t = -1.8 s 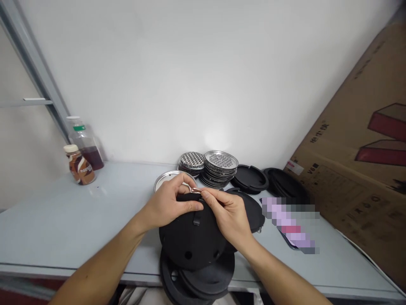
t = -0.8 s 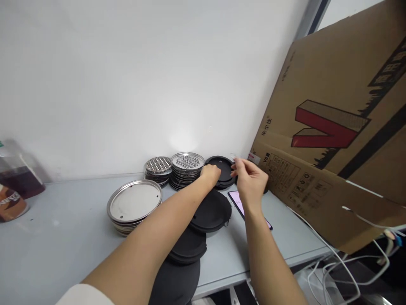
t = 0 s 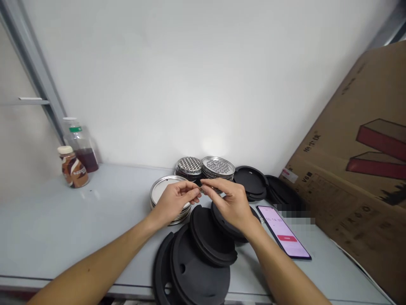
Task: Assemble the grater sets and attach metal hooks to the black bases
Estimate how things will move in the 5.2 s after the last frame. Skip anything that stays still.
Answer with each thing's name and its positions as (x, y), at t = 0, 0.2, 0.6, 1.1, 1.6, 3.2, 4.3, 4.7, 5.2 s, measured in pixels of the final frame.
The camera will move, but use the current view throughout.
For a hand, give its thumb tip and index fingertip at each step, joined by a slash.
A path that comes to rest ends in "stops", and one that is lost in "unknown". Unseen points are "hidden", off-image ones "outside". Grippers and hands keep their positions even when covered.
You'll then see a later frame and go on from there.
black round base: (228, 221) (228, 221) (228, 221) (228, 221) (228, 221) hidden (190, 220) (180, 220) (177, 228)
small metal hook: (200, 188) (199, 194) (198, 196) (199, 197) (202, 184) hidden hidden hidden hidden
small metal hook: hidden hidden hidden hidden hidden hidden (215, 190) (207, 198) (206, 205)
left hand: (202, 189)/(202, 192) (199, 193)/(200, 196) (201, 205)/(199, 196) (195, 200)/(199, 195) (195, 198)/(200, 193) unknown
right hand: (207, 189)/(201, 181) (211, 197)/(204, 182) (207, 204)/(197, 196) (203, 200)/(195, 193) (211, 188)/(205, 182) (255, 212)/(251, 210) (219, 194)/(213, 184) (215, 202)/(207, 195) (214, 205)/(206, 202)

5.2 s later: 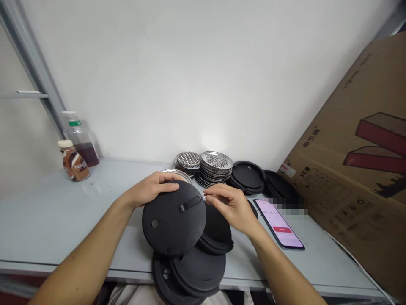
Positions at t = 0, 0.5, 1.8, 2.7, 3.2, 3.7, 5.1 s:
black round base: (174, 218) (178, 221) (245, 174) (279, 179) stops
small metal hook: (202, 197) (203, 193) (324, 169) (329, 167) (217, 185) (198, 193) (218, 179)
left hand: (181, 186)/(187, 185) (183, 187)/(192, 183) (243, 162)/(248, 163) (281, 187)/(289, 182) (229, 193)/(231, 189) (196, 187)/(196, 184) (194, 190)/(195, 188)
right hand: (210, 196)/(202, 194) (210, 200)/(200, 189) (333, 171)/(326, 172) (335, 169)/(327, 167) (219, 185)/(216, 187) (202, 194)/(198, 196) (224, 183)/(219, 184)

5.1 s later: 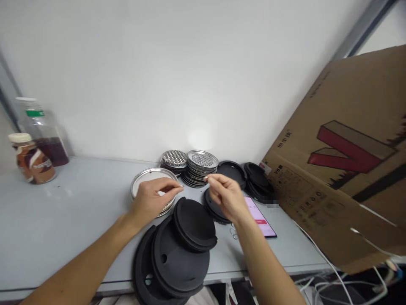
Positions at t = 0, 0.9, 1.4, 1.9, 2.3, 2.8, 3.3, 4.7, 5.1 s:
black round base: (217, 208) (228, 202) (229, 182) (174, 219) (161, 238) (166, 237) (177, 232) (250, 209) (236, 176)
small metal hook: hidden hidden (248, 186) (189, 178) (182, 195) (182, 194) (180, 191) (277, 250) (228, 194)
left hand: (181, 189)/(182, 188) (224, 214)/(233, 212) (227, 178)/(232, 174) (183, 186)/(192, 179) (177, 196)/(183, 193) (178, 195)/(181, 191) (184, 195)/(188, 184) (218, 183)/(225, 182) (194, 179)/(198, 178)
right hand: (211, 182)/(207, 182) (247, 213)/(242, 207) (242, 192)/(242, 183) (198, 178)/(195, 191) (193, 201)/(181, 193) (192, 197)/(182, 188) (188, 190)/(178, 188) (281, 236)/(279, 261) (231, 187)/(229, 196)

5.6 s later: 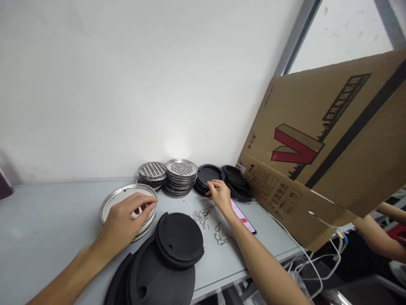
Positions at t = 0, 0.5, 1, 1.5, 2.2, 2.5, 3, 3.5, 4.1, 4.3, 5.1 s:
black round base: (180, 238) (180, 238) (180, 238) (180, 238) (180, 238) (180, 238) (180, 238) (180, 238) (181, 239) (179, 236) (134, 210)
small metal hook: (208, 183) (155, 201) (159, 207) (159, 209) (159, 211) (157, 208) (161, 205) (195, 191) (219, 219) (217, 218) hidden
left hand: (155, 206)/(158, 203) (157, 207)/(158, 200) (161, 215)/(160, 198) (158, 208)/(157, 208) (159, 212)/(161, 209) (157, 210)/(157, 204) (156, 211)/(163, 204) (177, 205)/(183, 203) (213, 253)/(210, 229) (190, 266)/(198, 251) (129, 186)/(133, 177)
right hand: (208, 181)/(207, 186) (156, 203)/(152, 207) (163, 211)/(160, 209) (162, 211)/(157, 208) (161, 211)/(156, 211) (164, 213)/(153, 207) (164, 209)/(154, 207) (198, 195)/(195, 193) (221, 219)/(217, 218) (219, 217)/(215, 217) (176, 194)/(168, 190)

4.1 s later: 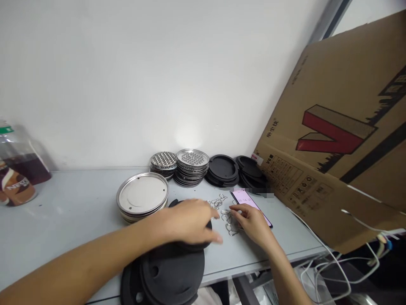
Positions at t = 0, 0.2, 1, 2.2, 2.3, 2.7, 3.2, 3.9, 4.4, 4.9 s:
black round base: (190, 225) (189, 223) (145, 196) (164, 198) (166, 198) (167, 202) (197, 179) (255, 162) (249, 170) (249, 170)
small metal hook: hidden hidden (178, 181) (189, 171) (190, 171) (189, 173) (253, 180) hidden hidden (175, 185)
left hand: (223, 242)/(220, 219) (199, 251)/(208, 238) (139, 173)/(143, 164) (152, 186)/(150, 173) unknown
right hand: (233, 209)/(228, 208) (230, 207)/(227, 207) (185, 182)/(177, 179) (194, 173)/(188, 173) (196, 174)/(189, 170) (196, 175)/(189, 171) (254, 177)/(254, 172) (261, 167)/(263, 174) (223, 159)/(222, 162) (176, 187)/(169, 177)

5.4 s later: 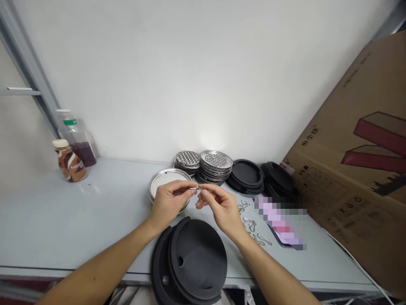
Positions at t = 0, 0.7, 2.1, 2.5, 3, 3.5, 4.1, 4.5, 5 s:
large black round base: (198, 258) (198, 258) (198, 258) (198, 258) (198, 258) (202, 245) (182, 179) (183, 186) (189, 187)
small metal hook: (197, 188) (198, 190) (198, 190) (198, 188) (251, 219) hidden hidden hidden hidden
small metal hook: hidden hidden hidden hidden hidden hidden (212, 169) (212, 178) (218, 173)
left hand: (194, 189)/(197, 186) (199, 193)/(201, 189) (195, 195)/(200, 190) (195, 193)/(199, 185) (232, 218)/(242, 223) (209, 270)/(226, 259) (177, 163)/(184, 159) (180, 172)/(184, 167) (188, 181)/(190, 168)
right hand: (204, 192)/(198, 187) (206, 195)/(198, 189) (202, 194)/(198, 190) (204, 189)/(197, 183) (258, 220)/(251, 218) (246, 243)/(238, 235) (218, 172)/(215, 170) (218, 185)/(213, 177) (225, 180)/(219, 175)

